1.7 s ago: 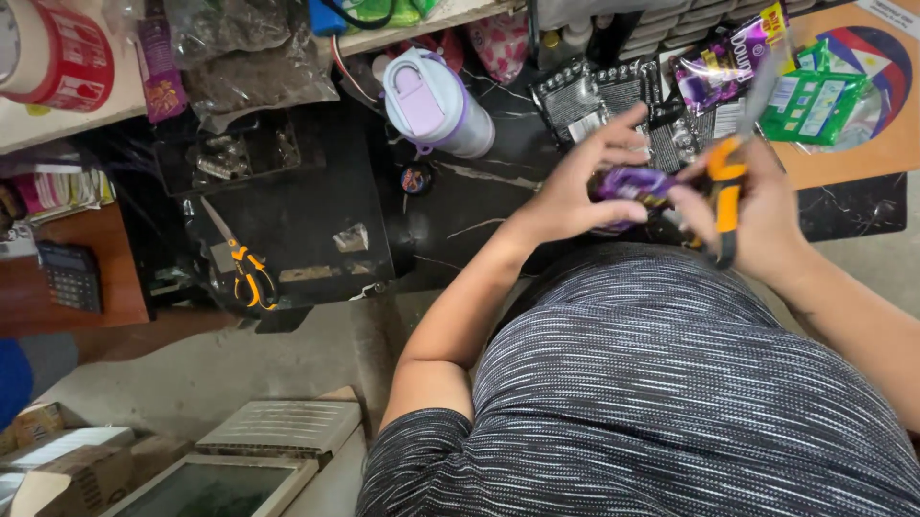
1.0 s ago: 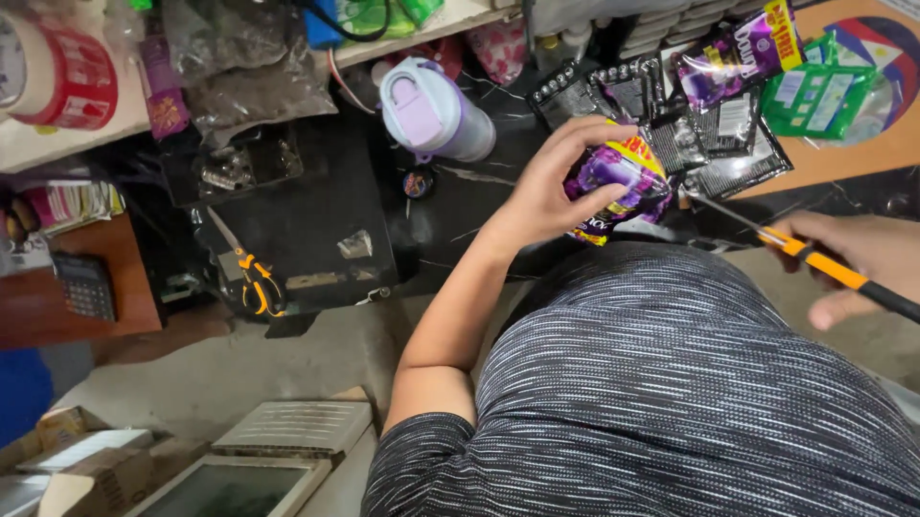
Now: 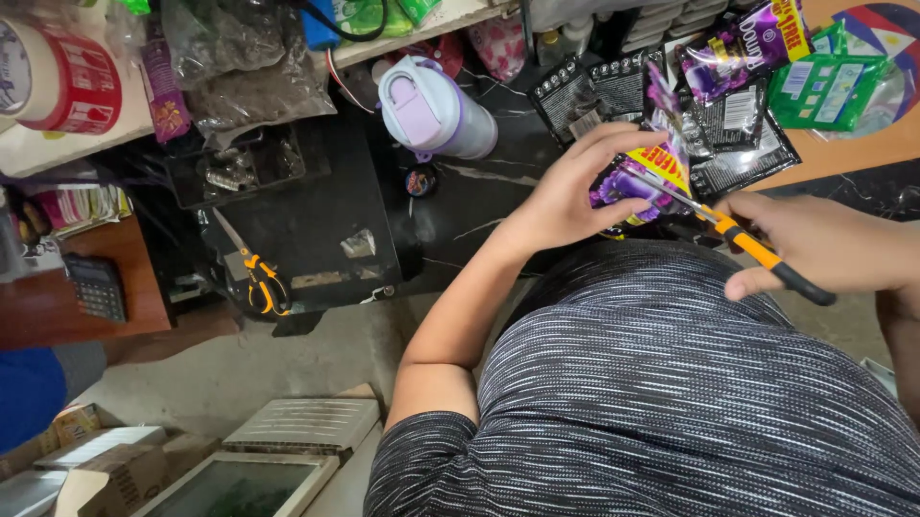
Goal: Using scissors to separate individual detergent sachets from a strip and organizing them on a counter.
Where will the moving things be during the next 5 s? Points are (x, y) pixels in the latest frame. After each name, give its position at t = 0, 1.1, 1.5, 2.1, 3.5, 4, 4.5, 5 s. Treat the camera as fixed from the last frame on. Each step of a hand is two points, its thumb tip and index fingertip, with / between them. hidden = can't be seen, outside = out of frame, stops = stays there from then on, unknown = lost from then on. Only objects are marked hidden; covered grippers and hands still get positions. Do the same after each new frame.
orange and black scissors: (729, 228) (835, 142) (773, 240) (737, 236) (572, 232) stops
purple Downy sachet strip: (641, 184) (655, 182) (618, 176) (629, 174) (577, 166) (598, 190) (729, 182) (845, 216)
left hand: (648, 205)/(657, 137) (637, 197)/(638, 148) (624, 182)/(629, 117) (638, 191)/(647, 121) (590, 193)/(596, 130) (604, 213)/(623, 138) (728, 143)/(717, 81) (849, 212)/(829, 208)
right hand: (721, 300)/(713, 224) (767, 122)/(822, 100) (762, 309)/(750, 239) (727, 306)/(716, 241) (577, 244)/(584, 229) (670, 108)/(651, 108) (770, 146)/(778, 98) (908, 119)/(900, 99)

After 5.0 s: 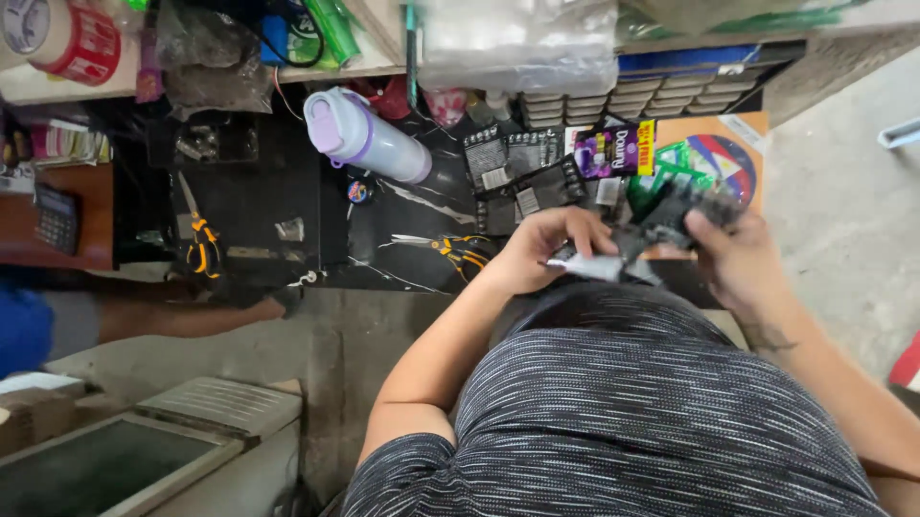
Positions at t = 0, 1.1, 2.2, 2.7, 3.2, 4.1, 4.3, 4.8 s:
purple Downy sachet strip: (592, 264) (684, 216) outside outside outside outside outside hidden
left hand: (592, 261)/(586, 257) (675, 233)/(650, 184) outside unknown
right hand: (689, 216)/(691, 202) (787, 181)/(734, 168) outside unknown

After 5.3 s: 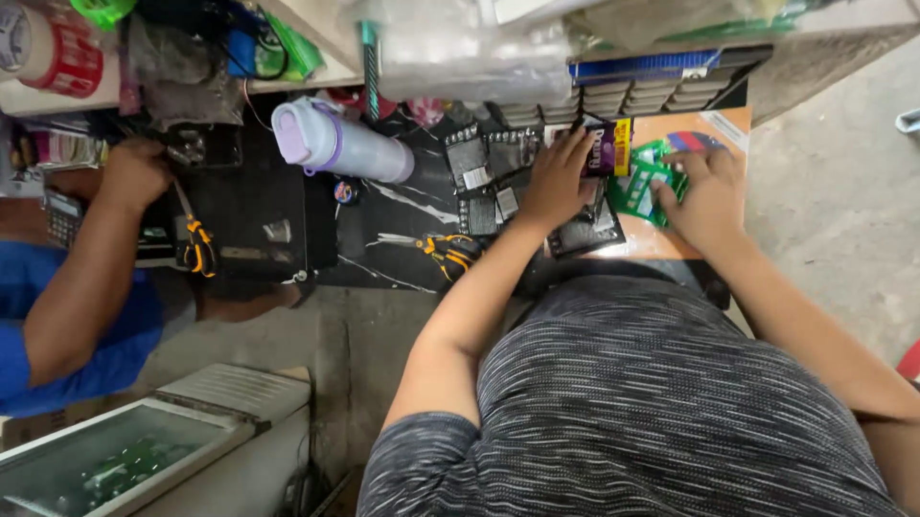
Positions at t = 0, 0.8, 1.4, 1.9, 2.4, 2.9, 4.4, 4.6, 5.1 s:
purple Downy sachet bunch: (604, 148) (672, 185) (649, 195) (673, 180) (679, 194) (661, 200) (688, 193) (657, 208) (629, 228)
purple and black Downy sachet: hidden (583, 185) (571, 157) (637, 178) hidden hidden hidden hidden hidden
purple and black Downy sachet: (586, 230) (586, 230) (586, 230) (586, 230) (586, 230) (586, 230) (566, 180) (565, 189) (598, 214)
left hand: (592, 179)/(595, 131) (589, 209)/(584, 171) (534, 149)/(539, 140) (635, 221)/(622, 156) (612, 182)/(575, 142) (550, 153)/(554, 148) (560, 199)/(566, 220) (545, 180)/(561, 186) (605, 211)/(606, 194)
right hand: (659, 187)/(668, 161) (673, 171)/(671, 174) (643, 172)/(641, 172) (679, 159)/(676, 154) (683, 188)/(677, 178) (658, 209)/(657, 178) (699, 198)/(662, 174) (663, 202)/(642, 201) (645, 236)/(633, 203)

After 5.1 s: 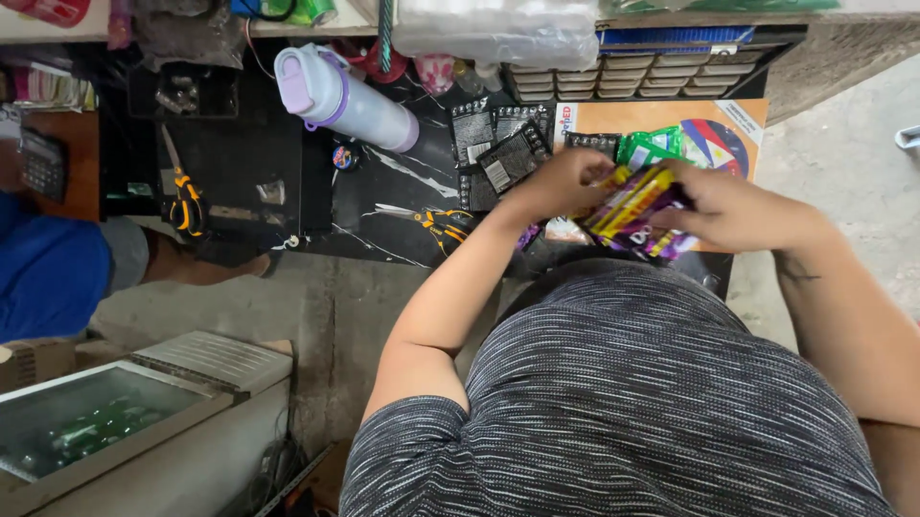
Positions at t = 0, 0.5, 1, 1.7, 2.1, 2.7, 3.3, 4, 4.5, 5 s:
purple Downy sachet bunch: (640, 213) (681, 191) (688, 165) (697, 147) (845, 145) outside hidden hidden hidden hidden
purple and black Downy sachet: (592, 148) (593, 168) (570, 129) hidden hidden hidden hidden hidden hidden hidden
left hand: (618, 193)/(619, 176) (596, 192)/(605, 153) (538, 145)/(536, 144) (683, 177)/(630, 107) (779, 185)/(799, 83) unknown
right hand: (657, 220)/(648, 186) (687, 191)/(677, 156) (707, 171)/(675, 146) (694, 140)/(733, 116) (821, 198)/(851, 61) unknown

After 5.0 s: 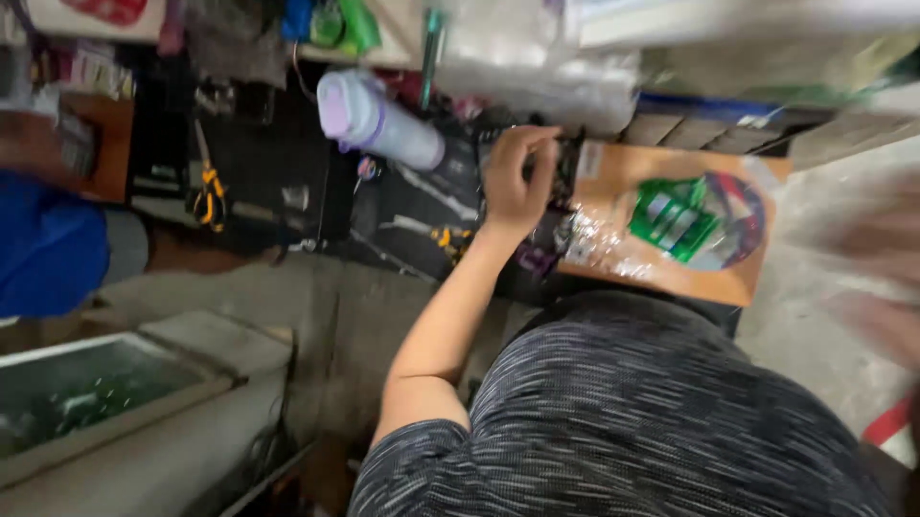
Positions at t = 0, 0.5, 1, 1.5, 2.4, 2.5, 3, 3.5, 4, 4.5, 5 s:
purple Downy sachet bunch: (530, 178) (531, 163) (622, 212) (626, 230) (630, 210) (636, 217) (599, 228) (594, 229) (582, 236) (582, 244) (620, 274)
purple and black Downy sachet: hidden hidden (501, 216) (500, 188) hidden hidden hidden hidden hidden hidden hidden
purple and black Downy sachet: hidden (548, 224) (548, 224) (548, 224) (554, 229) (554, 227) (534, 187) hidden hidden hidden hidden
purple and black Downy sachet: hidden (526, 260) (526, 260) (526, 260) (526, 260) (526, 260) (526, 260) (537, 241) (543, 230) hidden hidden
left hand: (552, 152)/(555, 137) (519, 178)/(525, 177) (541, 257)/(554, 208) (488, 192)/(502, 167) (549, 256)/(556, 207) (543, 254)/(552, 210) (511, 183)/(526, 179) (550, 207)/(553, 205) (547, 221)/(536, 213) (587, 266)/(571, 220) (610, 300)/(625, 232)
right hand: (739, 297)/(738, 238) (608, 243)/(605, 216) (623, 214)/(629, 194) (632, 229)/(629, 219) (633, 209)/(646, 197) (637, 219)/(686, 188) (608, 226)/(606, 203) (604, 218)/(617, 207) (585, 228)/(592, 224) (570, 247)/(580, 226) (625, 300)/(614, 232)

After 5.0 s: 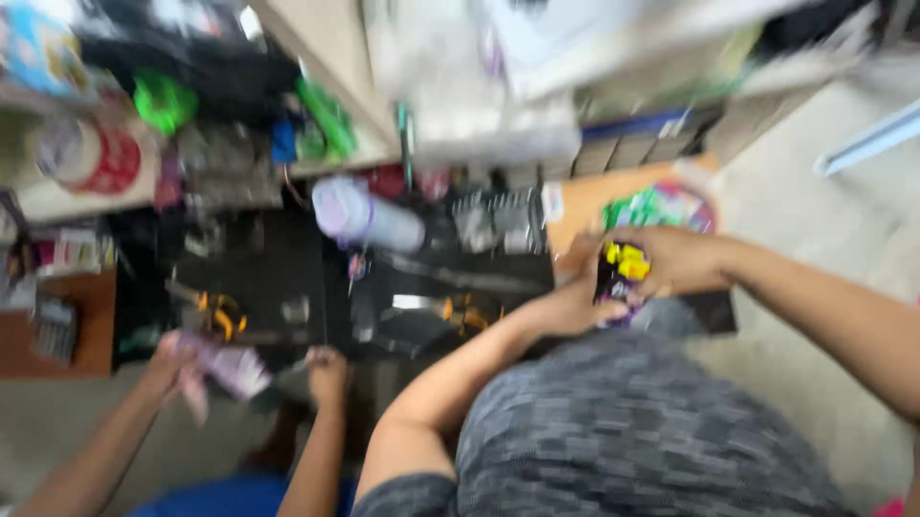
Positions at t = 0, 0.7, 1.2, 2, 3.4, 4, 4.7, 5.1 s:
purple Downy sachet bunch: (622, 280) outside outside outside hidden hidden hidden hidden
purple and black Downy sachet: (474, 223) (474, 223) (474, 223) (474, 223) hidden (509, 223) (578, 226) (574, 244)
purple and black Downy sachet: hidden hidden hidden hidden hidden (471, 225) (477, 221) (505, 214)
left hand: (624, 306)/(611, 245) outside outside outside (559, 159)/(575, 121) (491, 240)/(482, 237) (525, 231)/(482, 205) (495, 231)/(497, 216)
right hand: (637, 301)/(602, 248) outside outside outside (642, 219)/(636, 206) (526, 252)/(523, 235) (598, 230)/(604, 228) (583, 243)/(585, 240)

